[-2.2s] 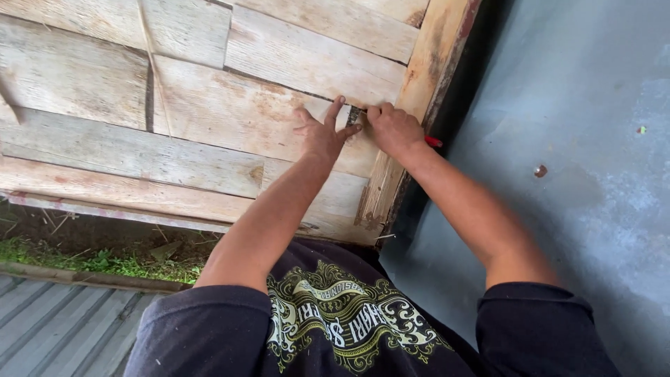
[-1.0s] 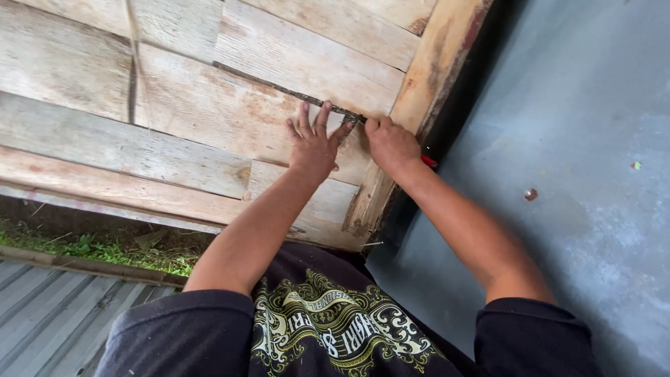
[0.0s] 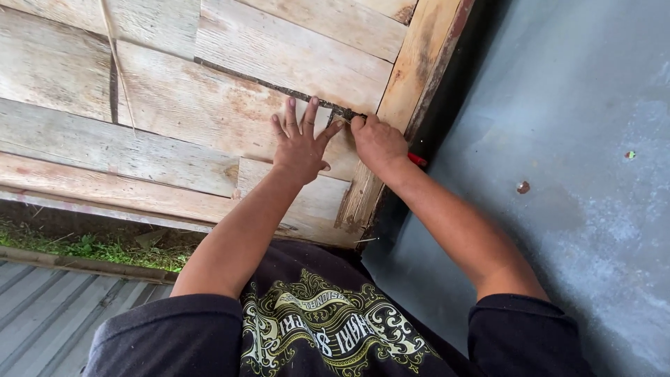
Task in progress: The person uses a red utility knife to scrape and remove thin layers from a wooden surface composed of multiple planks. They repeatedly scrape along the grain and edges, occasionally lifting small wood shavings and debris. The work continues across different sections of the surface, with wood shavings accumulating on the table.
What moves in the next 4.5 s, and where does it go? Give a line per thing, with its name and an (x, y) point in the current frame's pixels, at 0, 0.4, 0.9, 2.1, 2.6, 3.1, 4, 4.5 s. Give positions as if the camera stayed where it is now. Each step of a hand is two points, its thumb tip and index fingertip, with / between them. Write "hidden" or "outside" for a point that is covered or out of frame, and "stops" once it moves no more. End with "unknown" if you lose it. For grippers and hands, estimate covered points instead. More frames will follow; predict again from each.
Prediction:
red utility knife: (384, 140) (398, 145) (410, 148) (407, 152) (370, 136) (369, 135) (386, 143) (367, 129)
right hand: (364, 132)/(364, 127) (375, 139)/(376, 133) (386, 144)/(386, 139) (383, 141)/(384, 137) (352, 129)/(352, 125) (350, 128)/(351, 124) (365, 139)/(376, 137) (357, 132)/(365, 132)

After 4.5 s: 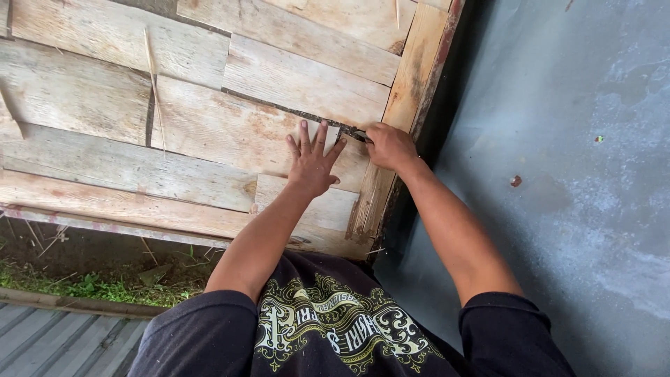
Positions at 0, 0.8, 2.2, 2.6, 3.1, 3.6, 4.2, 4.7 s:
red utility knife: (375, 141) (378, 202) (372, 196) (374, 193) (390, 201) (386, 198) (386, 198) hidden
left hand: (337, 181)/(345, 139) (346, 152)/(351, 132) (334, 127)/(335, 127) (334, 162)/(344, 133) (313, 199)/(315, 153) (297, 181)/(294, 168) (295, 179)/(292, 169) (294, 178)/(294, 153)
right hand: (366, 144)/(373, 145) (366, 183)/(375, 177) (349, 188)/(372, 172) (357, 175)/(378, 171) (368, 180)/(369, 180) (369, 179)/(369, 176) stops

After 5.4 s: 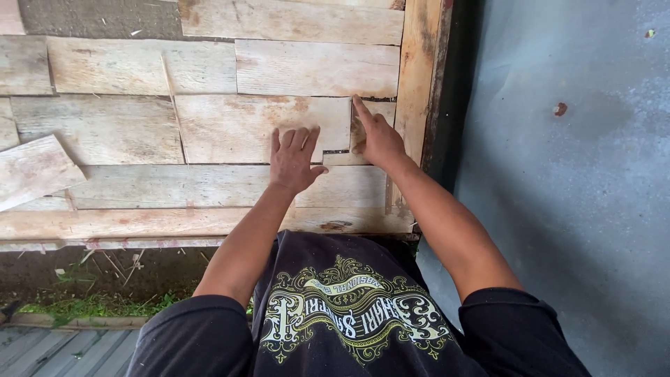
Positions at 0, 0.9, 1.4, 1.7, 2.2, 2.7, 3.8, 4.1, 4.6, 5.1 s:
red utility knife: hidden hidden hidden hidden hidden (368, 131) (392, 65) (392, 64) (394, 74) (395, 76)
left hand: (323, 170)/(316, 128) (321, 171)/(317, 108) (324, 164)/(311, 99) (316, 160)/(305, 99) (313, 160)/(303, 99) (321, 147)/(302, 99) (301, 41)/outside stops
right hand: (354, 150)/(356, 96) (350, 151)/(353, 97) (348, 151)/(356, 92) (348, 152)/(355, 92) (347, 151)/(354, 91) (346, 153)/(357, 89) (366, 59)/(394, 17) (369, 57)/(396, 15) stops

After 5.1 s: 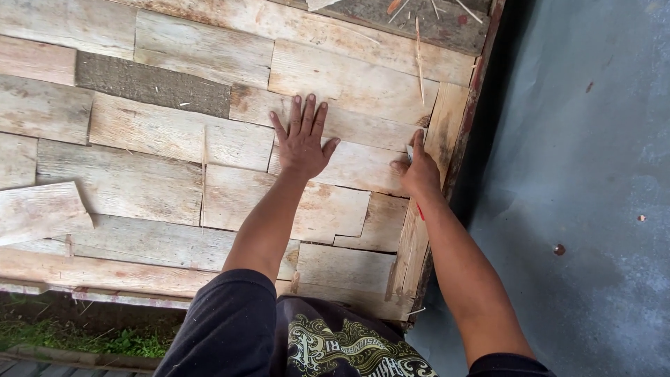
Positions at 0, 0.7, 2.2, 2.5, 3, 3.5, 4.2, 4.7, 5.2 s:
left hand: (339, 139)/(324, 103) (340, 138)/(326, 104) (256, 168)/(264, 122) (264, 175)/(270, 134) (277, 177)/(274, 138) (280, 168)/(273, 133) (263, 163)/(271, 141) (279, 154)/(270, 118) (290, 144)/(275, 108)

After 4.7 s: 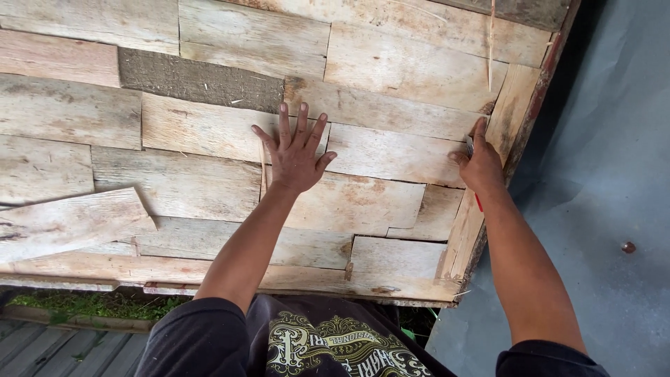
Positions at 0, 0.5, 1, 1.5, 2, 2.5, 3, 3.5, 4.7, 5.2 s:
red utility knife: (474, 174) (477, 172) (477, 171) (477, 172) (484, 165) (397, 74) (330, 69) (333, 72) (330, 77) (338, 75)
left hand: (335, 152)/(325, 115) (343, 138)/(328, 101) (346, 136)/(333, 103) (345, 137)/(343, 106) (351, 136)/(343, 104) (351, 129)/(344, 98) (349, 133)/(340, 102) (348, 134)/(341, 104) (320, 104)/(282, 65) (317, 101)/(279, 64)
right hand: (452, 149)/(486, 118) (453, 148)/(485, 118) (454, 148)/(486, 118) (454, 149)/(488, 118) (455, 149)/(486, 115) (377, 70)/(385, 70) (312, 71)/(319, 61) (315, 76)/(323, 69) (317, 82)/(321, 75) (327, 77)/(331, 74)

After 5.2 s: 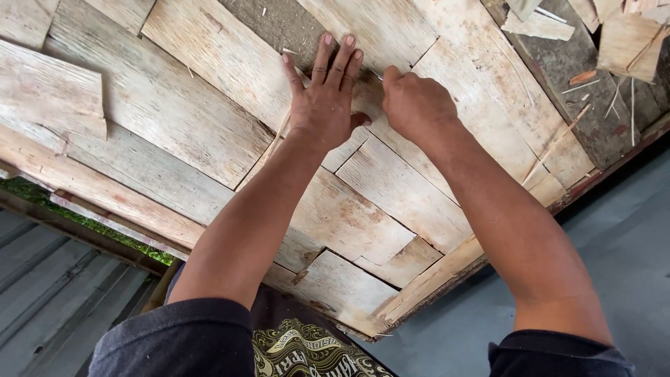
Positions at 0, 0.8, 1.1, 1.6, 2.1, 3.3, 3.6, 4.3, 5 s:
red utility knife: (405, 98) (426, 116) (436, 123) (398, 88) (395, 91) (442, 125) (408, 131) (414, 124) (414, 127)
long narrow beige veneer strip: (408, 147) (408, 147) (408, 147) (408, 147) (408, 147) (408, 147) (418, 147) (421, 155) (420, 157)
left hand: (373, 115)/(357, 50) (372, 116)/(358, 50) (373, 118)/(359, 48) (374, 119)/(349, 43) (375, 119)/(350, 44) (369, 122)/(353, 48) (356, 107)/(356, 73) (362, 56)/(357, 53) (363, 62)/(353, 63)
right hand: (393, 93)/(399, 92) (410, 113)/(418, 108) (420, 118)/(432, 120) (380, 80)/(390, 74) (383, 86)/(386, 82) (426, 128)/(438, 128) (372, 146)/(407, 115) (389, 126)/(410, 115) (389, 126)/(407, 117)

